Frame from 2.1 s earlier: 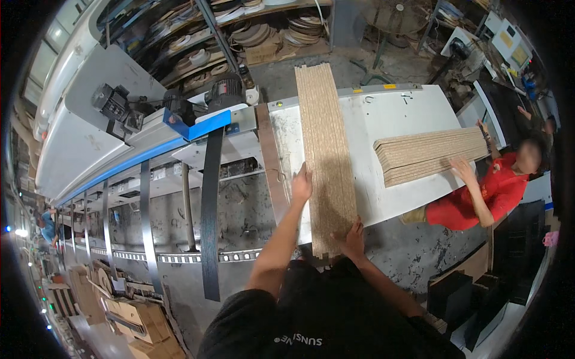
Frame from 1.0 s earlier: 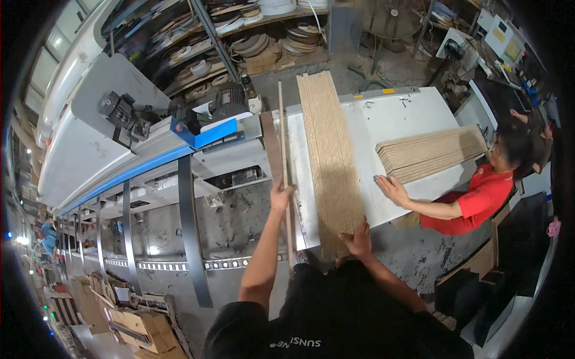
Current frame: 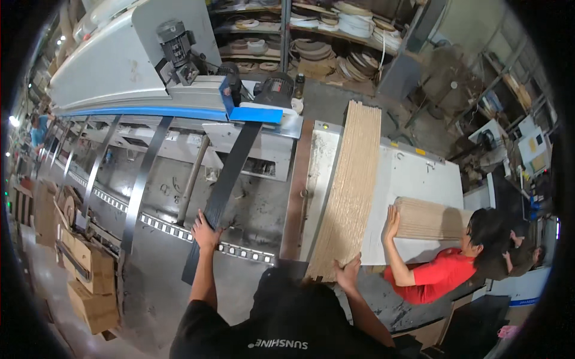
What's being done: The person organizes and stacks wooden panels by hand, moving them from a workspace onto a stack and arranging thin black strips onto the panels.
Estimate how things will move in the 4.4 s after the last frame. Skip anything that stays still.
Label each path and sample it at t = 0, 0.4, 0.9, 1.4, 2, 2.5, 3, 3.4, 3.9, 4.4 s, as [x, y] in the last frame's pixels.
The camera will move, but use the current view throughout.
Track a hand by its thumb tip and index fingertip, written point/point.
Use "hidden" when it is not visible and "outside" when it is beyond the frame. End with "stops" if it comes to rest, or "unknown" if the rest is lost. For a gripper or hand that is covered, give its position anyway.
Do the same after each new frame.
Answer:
black laminated strip: [220, 195] [270, 178] [332, 187] hidden hidden hidden hidden hidden hidden hidden
black laminated strip: [139, 184] [139, 184] [139, 184] [139, 184] [248, 196] [346, 191] [392, 187] hidden hidden hidden
left hand: [223, 230]/[199, 211] [279, 219]/[268, 206] [330, 208]/[324, 201] [317, 204]/[312, 194] [250, 217]/[232, 196] [317, 189]/[312, 179] [320, 193]/[314, 186] [309, 248]/[297, 250] [344, 232]/[335, 209] [352, 239]/[341, 217]
right hand: [332, 263]/[361, 253] [335, 262]/[364, 251] [332, 261]/[362, 253] [333, 262]/[363, 254] [335, 262]/[364, 253] [329, 261]/[358, 252] [322, 265]/[350, 255] [327, 272]/[346, 255] [337, 270]/[358, 254] [381, 127]/[386, 119]

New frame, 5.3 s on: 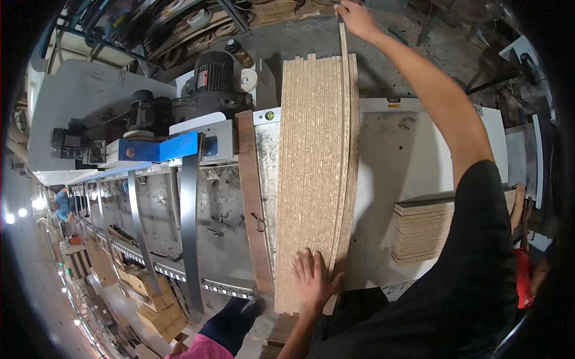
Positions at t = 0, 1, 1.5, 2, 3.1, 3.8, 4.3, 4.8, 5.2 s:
black-faced particleboard strip: [345, 153] outside outside [183, 349] [147, 329] [129, 306] [126, 295] [129, 293] hidden
small metal blade: hidden hidden hidden hidden [158, 312] [139, 287] [142, 288] [146, 289] [137, 301]
left hand: [339, 272]/[320, 252] [278, 334]/[271, 330] [268, 350]/[257, 349] [228, 346]/[229, 342] [188, 339]/[186, 341] [155, 313]/[157, 319] [146, 298]/[148, 305] [139, 284]/[142, 284] [137, 302]/[142, 299]

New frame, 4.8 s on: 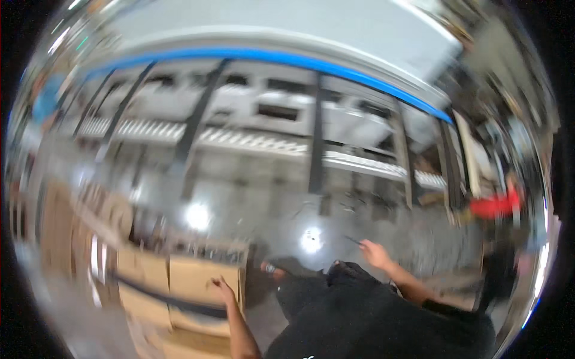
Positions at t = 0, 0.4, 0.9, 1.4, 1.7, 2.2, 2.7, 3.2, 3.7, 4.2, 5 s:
black laminated strip: [454, 169] [454, 169] [454, 169] [454, 169] [454, 169] [456, 168] [458, 168] [463, 169] [462, 157] hidden hidden
small metal blade: [353, 241] [376, 250] [414, 259] [436, 263] hidden hidden hidden hidden hidden hidden hidden
left hand: [219, 275]/[215, 277] [380, 251]/[374, 249] [358, 235]/[351, 221] [449, 224]/[446, 220] [463, 221]/[460, 216] [451, 211]/[446, 208] [453, 207]/[452, 196] [462, 213]/[455, 206] [462, 185]/[456, 181] [464, 180]/[460, 175] [459, 169]/[456, 165]
right hand: [363, 250]/[361, 243] [377, 256]/[372, 256] [415, 261]/[411, 261] [436, 259]/[431, 262] [452, 253]/[449, 255] [468, 225]/[466, 226] [477, 209]/[475, 209] [477, 187]/[477, 184] [466, 194]/[468, 187] [466, 198]/[465, 193] [469, 198]/[467, 194]

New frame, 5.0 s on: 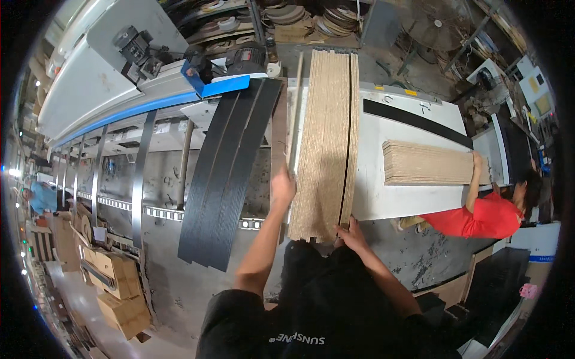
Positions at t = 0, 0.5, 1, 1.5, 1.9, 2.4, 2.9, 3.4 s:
black laminated strip: [234, 172] [241, 171] [280, 139] hidden hidden hidden hidden hidden
black laminated strip: [214, 172] [214, 172] [214, 172] [214, 172] [237, 166] [297, 141] hidden hidden
black laminated strip: [197, 174] [197, 174] [197, 174] [197, 174] [197, 174] [197, 174] [225, 167] [276, 128]
left hand: [290, 172]/[285, 164] [247, 201]/[230, 186] [278, 164]/[272, 159] [270, 158]/[252, 142] [238, 185]/[226, 170] [296, 138]/[290, 138] [238, 181]/[222, 165] [279, 147]/[274, 139]
right hand: [335, 227]/[348, 212] [336, 228]/[347, 214] [338, 231]/[346, 220] [340, 232]/[345, 224] [341, 230]/[347, 219] [338, 227]/[346, 213] [338, 228]/[348, 213] [338, 228]/[343, 215]

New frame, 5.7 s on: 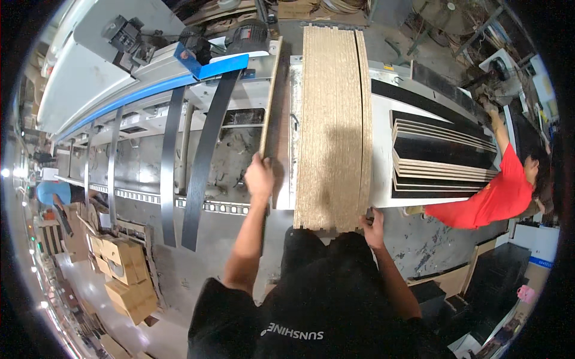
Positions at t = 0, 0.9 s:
left hand: [266, 159]/[260, 158] [230, 167]/[218, 154]

